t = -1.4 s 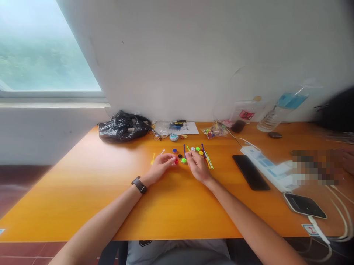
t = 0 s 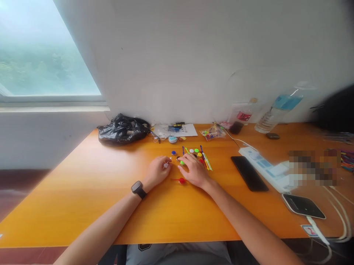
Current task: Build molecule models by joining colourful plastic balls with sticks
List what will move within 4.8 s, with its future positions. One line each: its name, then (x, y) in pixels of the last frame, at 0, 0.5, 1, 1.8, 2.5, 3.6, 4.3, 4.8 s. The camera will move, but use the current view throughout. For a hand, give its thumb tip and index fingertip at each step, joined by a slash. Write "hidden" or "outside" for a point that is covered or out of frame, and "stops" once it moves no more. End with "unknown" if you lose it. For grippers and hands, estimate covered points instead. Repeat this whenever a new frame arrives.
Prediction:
white ball-and-stick piece: (166, 165) (175, 176) (176, 177) (179, 180) stops
green plastic ball: (182, 163) hidden hidden hidden (177, 169) hidden (176, 168) (174, 164)
left hand: (169, 164)/(171, 163) (181, 173)/(182, 173) (178, 169)/(176, 173) (179, 166)/(178, 170) (179, 167)/(178, 170) (179, 173)/(179, 174) (178, 170)/(178, 168) (178, 167)/(176, 164)
right hand: (181, 165)/(177, 161) (181, 165)/(176, 166) (182, 165)/(178, 166) (181, 167)/(178, 169) (181, 164)/(177, 162) (180, 167)/(177, 168) (182, 164)/(177, 158) (185, 162)/(182, 160)

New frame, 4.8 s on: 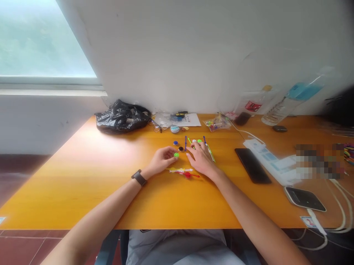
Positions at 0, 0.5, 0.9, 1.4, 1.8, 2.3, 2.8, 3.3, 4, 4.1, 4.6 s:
green plastic stick: (190, 141) (189, 144) (188, 146) (189, 147) (189, 145) (181, 148) (181, 147) hidden hidden hidden hidden
right hand: (188, 153)/(185, 150) (189, 152)/(187, 151) (190, 151)/(187, 152) (192, 151)/(189, 154) (193, 149)/(188, 150) (187, 154)/(180, 154) (187, 153)/(180, 152) (185, 160)/(180, 161) (184, 160)/(181, 162) stops

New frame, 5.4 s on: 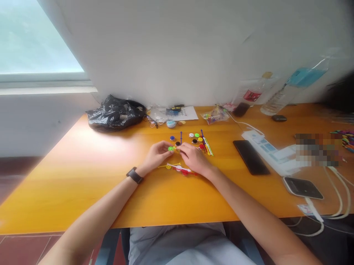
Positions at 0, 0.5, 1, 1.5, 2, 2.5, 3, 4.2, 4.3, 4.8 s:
green plastic stick: (176, 146) (176, 142) (175, 150) (171, 150) (170, 149) (170, 149) (168, 152) (170, 149) stops
right hand: (182, 152)/(176, 152) (181, 145)/(179, 144) (176, 151)/(174, 153) (177, 152)/(172, 152) (176, 151)/(173, 151) (176, 153)/(173, 153) (177, 158)/(170, 155) (179, 152)/(173, 150) (178, 153)/(172, 151) (177, 155)/(172, 153)

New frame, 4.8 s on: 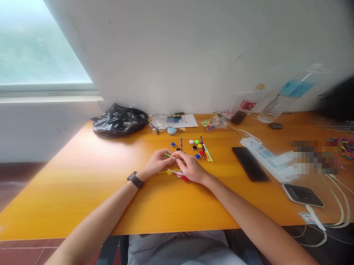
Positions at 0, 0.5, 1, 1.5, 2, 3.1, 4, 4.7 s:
green plastic stick: (169, 155) (169, 156) (169, 156) (171, 156) (170, 157) (172, 156) (171, 159) (173, 162)
right hand: (178, 161)/(172, 158) (175, 168)/(171, 160) (176, 164)/(170, 160) (178, 159)/(173, 156) (178, 159)/(173, 156) (178, 158)/(174, 155) (175, 160)/(173, 158) (184, 152)/(178, 150)

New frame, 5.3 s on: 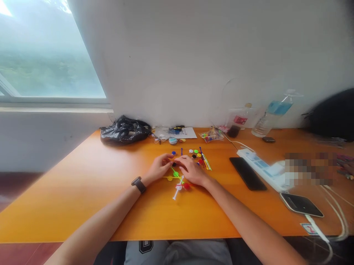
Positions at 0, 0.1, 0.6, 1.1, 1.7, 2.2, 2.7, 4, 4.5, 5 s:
black plastic stick: hidden hidden (185, 162) (182, 161) (180, 156) (182, 159) (175, 156) hidden hidden hidden
right hand: (182, 166)/(174, 161) (183, 164)/(175, 159) (189, 164)/(192, 166) (187, 163)/(188, 167) (182, 161)/(183, 164) (183, 159)/(181, 161) (179, 160)/(179, 158) (176, 165)/(176, 167) (178, 168)/(179, 171) (177, 164)/(178, 166)

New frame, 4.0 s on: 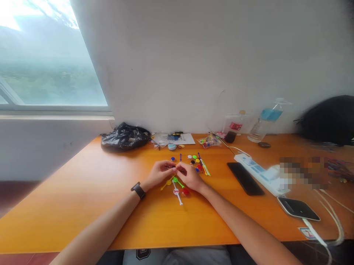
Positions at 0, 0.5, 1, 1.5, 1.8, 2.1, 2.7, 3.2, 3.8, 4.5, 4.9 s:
black plastic ball: hidden hidden hidden hidden (174, 169) (174, 166) (173, 165) (172, 163) (172, 162) (175, 165) (174, 166)
black plastic stick: hidden hidden hidden hidden hidden (176, 167) (170, 170) (174, 163) (173, 163) (175, 166) (174, 167)
right hand: (175, 171)/(176, 173) (177, 174)/(178, 176) (177, 169)/(177, 172) (176, 169)/(177, 173) (177, 169)/(176, 172) (177, 168)/(178, 170) (176, 170)/(178, 173) (179, 165)/(178, 166) (181, 160)/(180, 170) (177, 164)/(175, 167) (176, 167)/(177, 174)

